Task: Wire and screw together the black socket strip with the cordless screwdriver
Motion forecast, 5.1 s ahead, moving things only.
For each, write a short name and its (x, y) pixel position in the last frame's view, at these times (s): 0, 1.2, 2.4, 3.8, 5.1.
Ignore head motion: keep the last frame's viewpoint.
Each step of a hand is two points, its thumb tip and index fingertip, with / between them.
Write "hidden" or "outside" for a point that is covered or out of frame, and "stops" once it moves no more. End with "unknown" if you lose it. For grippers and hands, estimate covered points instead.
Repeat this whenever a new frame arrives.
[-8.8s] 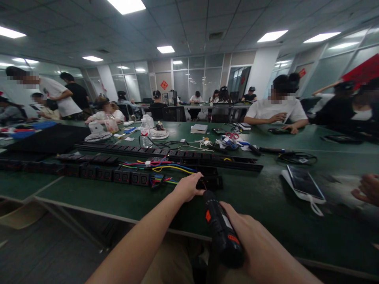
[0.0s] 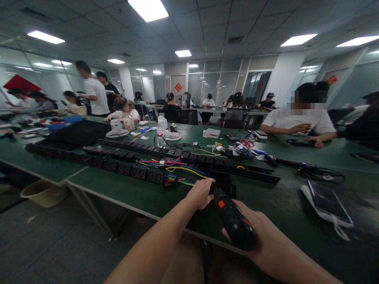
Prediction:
right hand: (231, 229)/(221, 208) (238, 235)/(224, 207) (237, 237)/(224, 209) (236, 239)/(221, 209) (234, 241)/(219, 209)

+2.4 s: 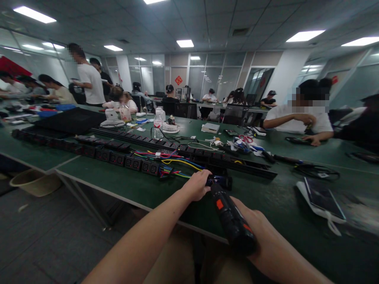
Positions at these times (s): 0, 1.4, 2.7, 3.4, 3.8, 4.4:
black and orange cordless screwdriver: (232, 217) (229, 218) (228, 218) (225, 217) (227, 230) (227, 226)
right hand: (233, 231)/(220, 202) (231, 232)/(218, 202) (229, 234)/(215, 202) (228, 232)/(215, 202) (227, 241)/(214, 210) (229, 239)/(215, 207)

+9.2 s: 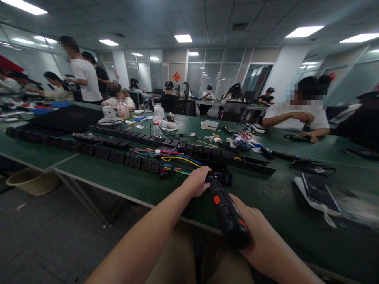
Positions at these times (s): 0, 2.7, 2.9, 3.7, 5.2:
black and orange cordless screwdriver: (228, 212) hidden hidden (257, 196) (257, 196)
black socket strip end housing: (221, 178) (220, 179) (220, 178) (213, 182) (214, 180)
left hand: (210, 183)/(213, 173) (216, 185)/(211, 172) (216, 185)/(211, 172) (206, 172)/(210, 174) (206, 170)/(207, 175)

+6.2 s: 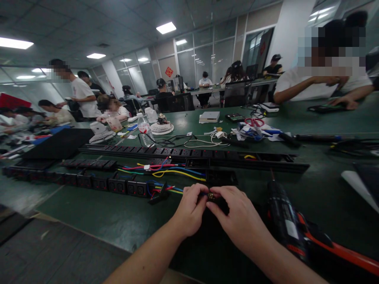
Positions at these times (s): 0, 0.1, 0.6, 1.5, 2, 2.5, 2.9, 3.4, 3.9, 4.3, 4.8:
black socket strip end housing: (219, 205) (220, 205) (219, 205) (224, 205) (244, 209) (223, 202) (239, 207) stops
small brass screw: (210, 196) (210, 196) (210, 197) (191, 204) (194, 206) (196, 209) (196, 209) (196, 209) hidden hidden hidden
left hand: (206, 196)/(210, 195) (206, 196)/(211, 196) (207, 197)/(210, 197) (186, 201)/(190, 196) (189, 210)/(197, 210) (187, 208)/(192, 204) (190, 207)/(186, 202) (213, 197)/(213, 196) (198, 188)/(202, 188) (204, 196)/(206, 193) (205, 199)/(206, 196)
right hand: (213, 200)/(210, 192) (214, 200)/(210, 194) (216, 199)/(210, 198) (217, 200)/(211, 196) (206, 208)/(202, 205) (215, 201)/(216, 185) (204, 210)/(204, 197) (213, 199)/(211, 196) (226, 194)/(221, 190) (241, 187)/(237, 191) (236, 190)/(234, 197)

